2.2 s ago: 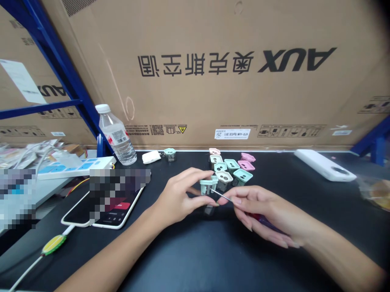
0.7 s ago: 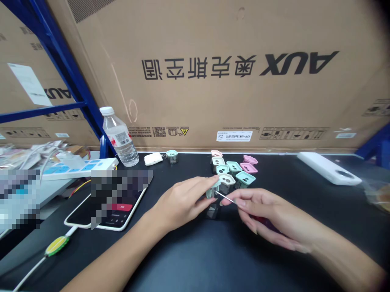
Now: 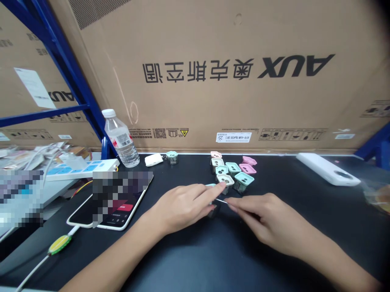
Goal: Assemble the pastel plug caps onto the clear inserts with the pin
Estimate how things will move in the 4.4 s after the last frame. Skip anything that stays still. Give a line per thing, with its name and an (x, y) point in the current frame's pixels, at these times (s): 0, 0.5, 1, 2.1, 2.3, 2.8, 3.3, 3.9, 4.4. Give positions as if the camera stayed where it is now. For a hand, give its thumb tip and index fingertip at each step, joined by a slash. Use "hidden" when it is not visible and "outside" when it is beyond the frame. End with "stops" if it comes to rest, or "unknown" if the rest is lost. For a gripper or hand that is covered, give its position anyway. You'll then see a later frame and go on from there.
mint green plug cap: (211, 190) (208, 197) (207, 197) (208, 193) (208, 193) (210, 194) (211, 194) (212, 194) (211, 191)
left hand: (211, 205)/(224, 185) (211, 204)/(222, 181) (211, 206)/(223, 181) (210, 206)/(220, 175) (210, 206)/(220, 177) (213, 210)/(216, 185) (213, 209)/(216, 185) (214, 209)/(220, 186) (220, 206)/(214, 186)
right hand: (234, 211)/(226, 216) (233, 203)/(234, 207) (233, 200)/(235, 204) (232, 202)/(233, 204) (233, 203)/(232, 203) (231, 206)/(223, 207) (231, 207)/(220, 207) (232, 208)/(224, 217) (229, 204)/(241, 230)

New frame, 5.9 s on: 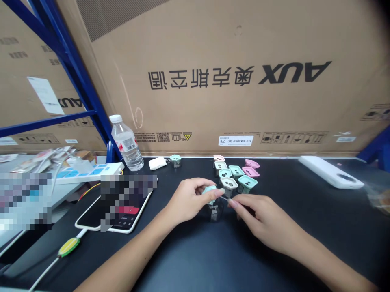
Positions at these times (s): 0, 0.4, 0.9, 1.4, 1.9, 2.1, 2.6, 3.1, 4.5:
mint green plug cap: (210, 192) (208, 191) (212, 192) (212, 191) (212, 191) (212, 192) (211, 192) (212, 190) (219, 186)
left hand: (223, 191)/(218, 188) (223, 191)/(218, 188) (223, 211)/(219, 181) (223, 209)/(220, 182) (223, 210)/(221, 181) (222, 210)/(220, 181) (221, 210)/(220, 182) (220, 206)/(221, 180) (214, 180)/(219, 180)
right hand: (231, 202)/(238, 218) (229, 201)/(227, 210) (232, 202)/(229, 207) (232, 202)/(232, 212) (231, 202)/(231, 210) (229, 205)/(233, 211) (231, 205)/(234, 212) (236, 201)/(232, 208) (234, 201)/(226, 202)

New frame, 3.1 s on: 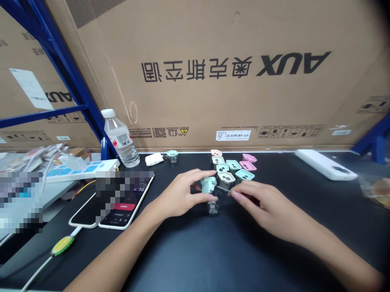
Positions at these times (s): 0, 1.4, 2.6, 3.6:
mint green plug cap: (208, 185) (216, 180) (228, 192) (235, 195)
left hand: (217, 200)/(218, 175) (211, 174)/(216, 174) (229, 188)/(233, 186) (237, 198)/(243, 197)
right hand: (233, 195)/(229, 202) (231, 195)/(223, 197) (230, 200)/(236, 216) (235, 202)/(244, 226)

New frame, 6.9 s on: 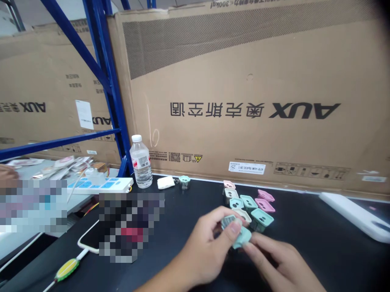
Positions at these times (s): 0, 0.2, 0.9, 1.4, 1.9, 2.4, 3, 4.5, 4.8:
mint green plug cap: (236, 231) (233, 232) (243, 237) (240, 235) (245, 238) (246, 237) (240, 233) (227, 216) (230, 220)
left hand: (242, 222)/(248, 225) (241, 231)/(241, 227) (248, 244)/(246, 217) (239, 229)/(243, 215) (244, 234)/(246, 214) (249, 234)/(247, 215) (231, 224)/(244, 214) (234, 218)/(232, 202) (231, 223)/(233, 205)
right hand: (240, 243)/(244, 263) (242, 244)/(248, 264) (252, 240)/(244, 260) (243, 247)/(241, 258) (248, 254)/(247, 265) (252, 254)/(253, 266) (246, 251)/(245, 255) (258, 253)/(237, 236) (251, 250)/(237, 250)

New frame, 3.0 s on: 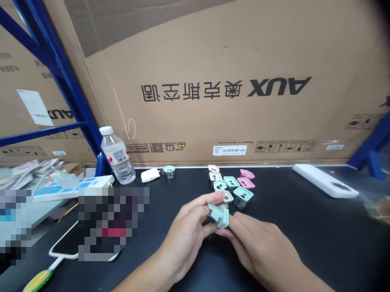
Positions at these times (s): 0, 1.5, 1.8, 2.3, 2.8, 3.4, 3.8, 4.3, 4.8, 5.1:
mint green plug cap: (219, 215) (207, 200) (211, 204) (213, 208) (208, 214) (206, 222) (208, 219) (209, 217) (208, 216) (197, 203)
thin metal pin tool: hidden (217, 212) (220, 215) hidden hidden hidden (221, 228) (224, 228) (223, 219) (223, 215)
left hand: (211, 207)/(223, 196) (213, 201)/(213, 186) (211, 207)/(213, 189) (222, 214)/(218, 185) (219, 217)/(215, 186) (221, 233)/(217, 219) (232, 254)/(214, 212) (230, 240)/(214, 213) (231, 229)/(208, 212) (221, 215)/(207, 197)
right hand: (225, 230)/(226, 234) (238, 229)/(220, 217) (232, 228)/(220, 230) (224, 217)/(224, 239) (220, 232)/(232, 256) (221, 234)/(221, 259) (224, 233)/(231, 264) (227, 231)/(238, 261) (223, 226)/(222, 249) (225, 221)/(232, 246)

